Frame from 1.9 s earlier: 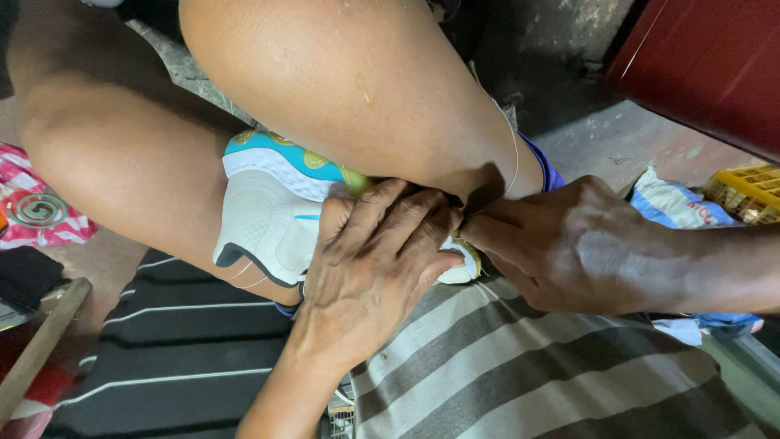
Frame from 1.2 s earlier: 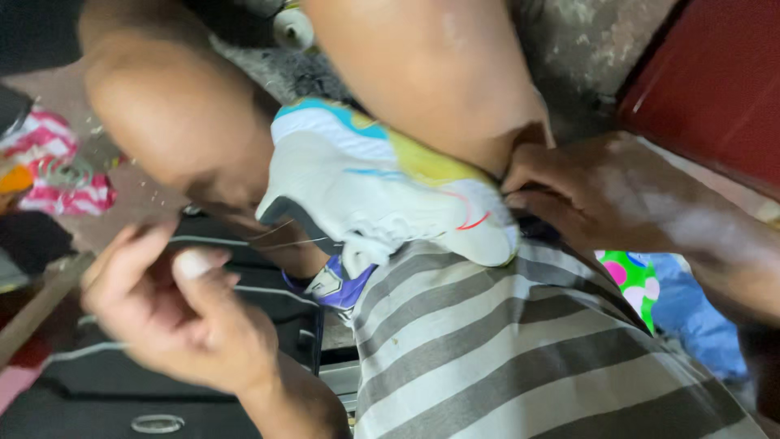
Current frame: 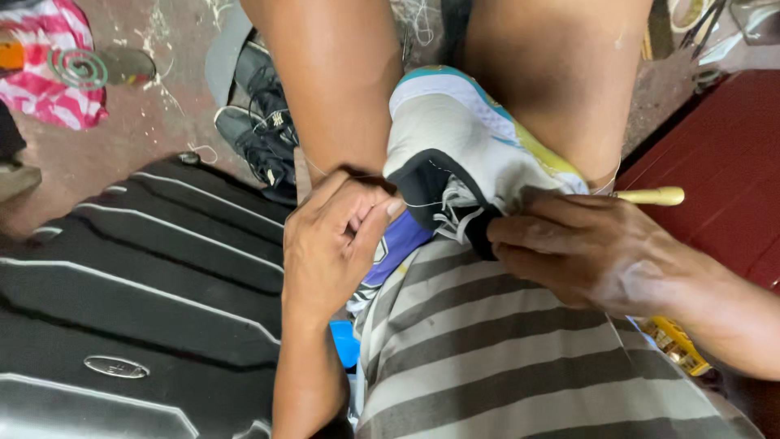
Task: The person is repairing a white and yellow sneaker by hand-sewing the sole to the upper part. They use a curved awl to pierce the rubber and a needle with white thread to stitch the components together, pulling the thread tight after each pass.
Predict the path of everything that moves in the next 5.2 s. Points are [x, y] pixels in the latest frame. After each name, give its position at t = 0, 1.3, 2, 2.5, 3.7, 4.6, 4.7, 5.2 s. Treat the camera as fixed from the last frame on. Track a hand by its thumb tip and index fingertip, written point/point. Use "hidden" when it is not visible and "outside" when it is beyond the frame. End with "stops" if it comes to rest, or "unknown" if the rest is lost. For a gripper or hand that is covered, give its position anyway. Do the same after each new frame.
white and yellow sneaker: [469, 159] [485, 163] [466, 178] [468, 185] [445, 190] [431, 190] stops
wooden-handled awl: [642, 196] [642, 196] [642, 196] [642, 196] [590, 213] [575, 215] [576, 214] [568, 212]
white thread: [417, 205] [350, 194] [376, 214] [339, 189] [583, 149] [579, 162] stops
left hand: [386, 207]/[377, 207] [446, 248]/[440, 226] [385, 265]/[391, 268] [417, 221]/[411, 232] [423, 228]/[437, 202] [419, 234]/[435, 211] [418, 236]/[434, 213] [421, 227]/[428, 212]
right hand: [525, 263]/[495, 250] [484, 266]/[478, 254] [481, 274]/[480, 266] [482, 295]/[482, 276] [623, 217]/[622, 195] [591, 228]/[589, 202] [592, 224]/[590, 200] [582, 227]/[587, 192]

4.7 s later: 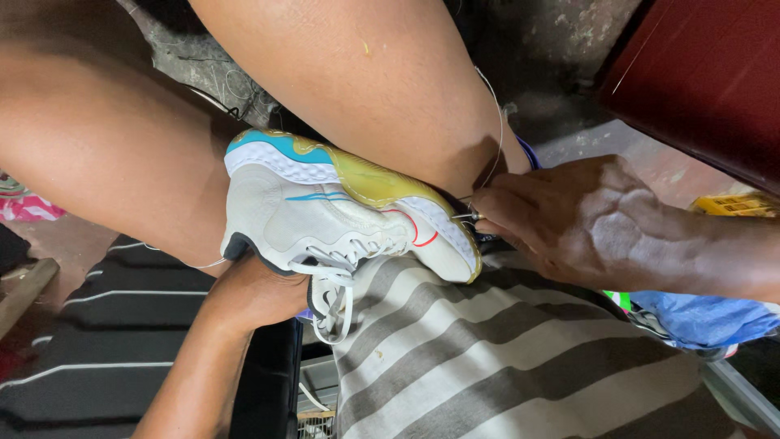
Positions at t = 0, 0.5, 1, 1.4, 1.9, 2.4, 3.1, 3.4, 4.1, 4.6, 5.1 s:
white and yellow sneaker: [341, 213] [339, 209] [342, 219] [336, 223] [334, 230] [353, 215] [365, 208] [352, 211] [335, 208] stops
wooden-handled awl: [475, 216] [467, 215] [495, 199] [515, 188] [560, 168] [575, 174] [566, 165] [568, 175] [573, 197] [599, 194] [545, 216]
white thread: [500, 128] [499, 127] [491, 124] [493, 149] [490, 170] [502, 179] [513, 189] [507, 191] [459, 221] [461, 218] [444, 216]
left hand: [339, 266]/[353, 235] [339, 258]/[349, 234] [334, 270]/[340, 238] [321, 269]/[330, 239] [269, 290]/[264, 254] [516, 234]/[498, 199] [503, 227]/[507, 188] [498, 206]/[493, 190] [442, 226]/[454, 152] [458, 224]/[452, 134] [458, 216]/[447, 134]
right hand: [488, 230]/[479, 204] [482, 232]/[473, 196] [478, 231]/[487, 208] [489, 232]/[537, 167] [533, 195]/[602, 160] [519, 208]/[586, 177] [525, 197]/[598, 162] [523, 216]/[566, 173] [541, 219]/[534, 217] [570, 232]/[557, 223] [519, 246]/[517, 241]

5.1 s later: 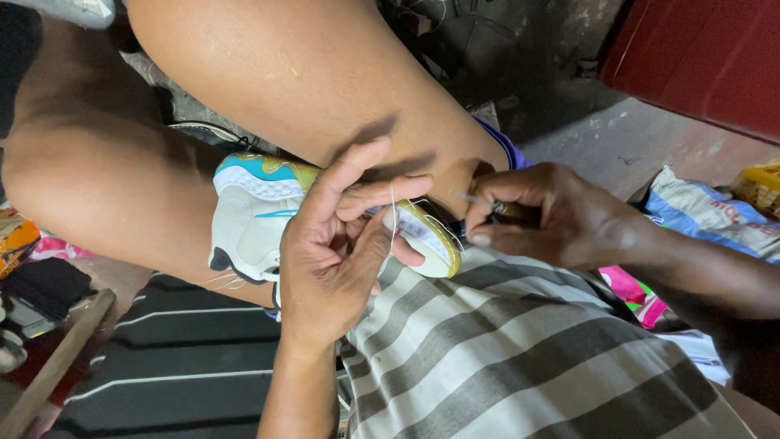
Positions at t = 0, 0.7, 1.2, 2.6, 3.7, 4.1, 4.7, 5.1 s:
white and yellow sneaker: [274, 219] [273, 218] [273, 221] [280, 231] [331, 215] [320, 231] [313, 237] [321, 232]
wooden-handled awl: [502, 209] [490, 205] [530, 181] hidden [456, 185] [454, 192] [451, 202] [455, 202]
white thread: [394, 217] [393, 215] [439, 215] [417, 199] [275, 279] [231, 332] [162, 310] [441, 188]
left hand: [395, 215]/[375, 141] [389, 214]/[374, 145] [410, 228]/[394, 149] [445, 256]/[405, 138] [258, 284]/[235, 327] [200, 329]/[212, 335] [6, 406]/[22, 432] [292, 284]/[281, 273]
right hand: [480, 240]/[480, 236] [463, 228]/[454, 218] [518, 208]/[512, 221] [464, 231]/[433, 203] [428, 228]/[425, 162] [419, 254]/[408, 184] [411, 250]/[400, 194] [414, 248]/[403, 190]

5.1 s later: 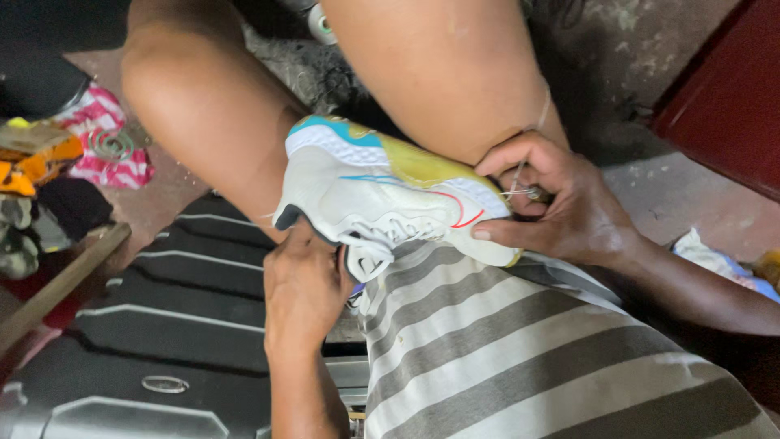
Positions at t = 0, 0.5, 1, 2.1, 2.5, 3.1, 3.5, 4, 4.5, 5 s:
white and yellow sneaker: [390, 198] [385, 201] [378, 208] [376, 204] [375, 211] [426, 201] [396, 196] [392, 193] [389, 191] [364, 183]
wooden-handled awl: [534, 194] [517, 206] hidden [488, 181] [479, 156] [550, 146] [524, 197] [500, 243] [486, 242] hidden
white thread: [517, 180] [503, 184] [511, 185] [515, 117] [502, 91] [506, 106] [537, 137] stops
left hand: [347, 244]/[339, 230] [358, 233]/[349, 216] [366, 233]/[351, 209] [369, 250]/[360, 231] [327, 276]/[332, 250] [473, 225]/[461, 159] [471, 246]/[453, 194] [469, 252]/[451, 198] [465, 248]/[448, 195] [466, 234]/[450, 183]
right hand: [480, 231]/[484, 173] [470, 245]/[471, 183] [547, 264]/[510, 164] [459, 193]/[497, 201] [453, 163]/[486, 182] [543, 154]/[534, 191] [569, 217]/[554, 192] [523, 255]/[491, 231] [547, 265]/[483, 226] [549, 245]/[495, 224]

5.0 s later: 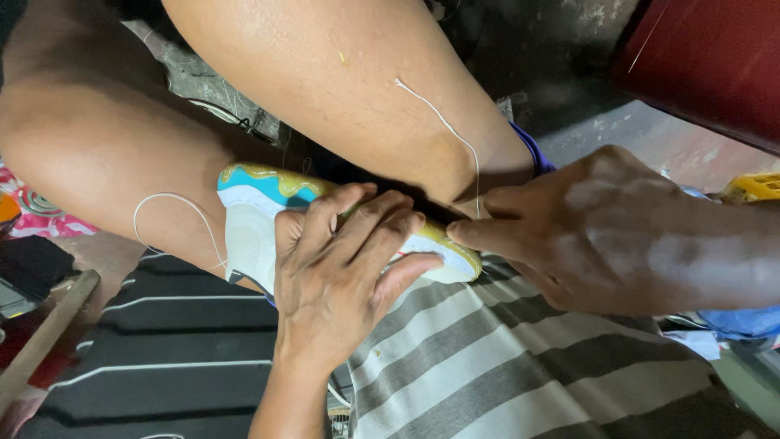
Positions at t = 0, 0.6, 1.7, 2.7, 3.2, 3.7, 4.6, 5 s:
white and yellow sneaker: [317, 226] [290, 213] [373, 208] [332, 241] [343, 219] [343, 211] [337, 213] [338, 217]
white thread: [461, 138] [461, 138] [186, 222] [163, 267] [190, 208] [192, 194] [186, 201] [186, 205]
left hand: [438, 260]/[412, 209] [447, 250]/[418, 192] [262, 285]/[258, 282] [354, 319]/[341, 247] [360, 301]/[339, 225] [351, 295]/[338, 227] [354, 295]/[348, 224] [351, 296]/[346, 225]
right hand: [529, 250]/[470, 231] [504, 235]/[454, 208] [517, 195]/[500, 186] [470, 219]/[467, 209] [481, 224]/[468, 216] [487, 235]/[489, 222] [480, 224]/[488, 225] [475, 214]/[480, 213]

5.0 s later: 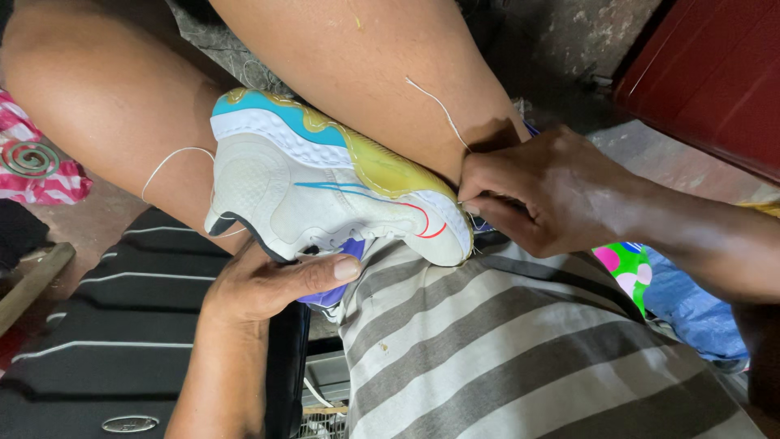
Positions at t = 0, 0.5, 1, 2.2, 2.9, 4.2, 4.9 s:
white and yellow sneaker: [335, 190] [332, 192] [339, 191] [323, 182] [332, 199] [357, 200] [351, 204]
wooden-handled awl: hidden hidden hidden [525, 165] [525, 165] [522, 198] [480, 206]
white thread: [177, 152] [176, 153] [162, 168] [282, 233] [439, 123] [457, 139] [447, 137]
left hand: [341, 271]/[340, 204] [336, 271]/[327, 213] [197, 255]/[179, 232] [265, 253]/[228, 220] [284, 260]/[288, 263] [348, 250]/[348, 210] [346, 254]/[351, 228]
right hand: [474, 201]/[480, 199] [470, 202]/[480, 201] [488, 205]/[485, 187] [402, 295]/[318, 278] [363, 327]/[343, 319] [520, 228]/[507, 174] [498, 223]/[487, 201]

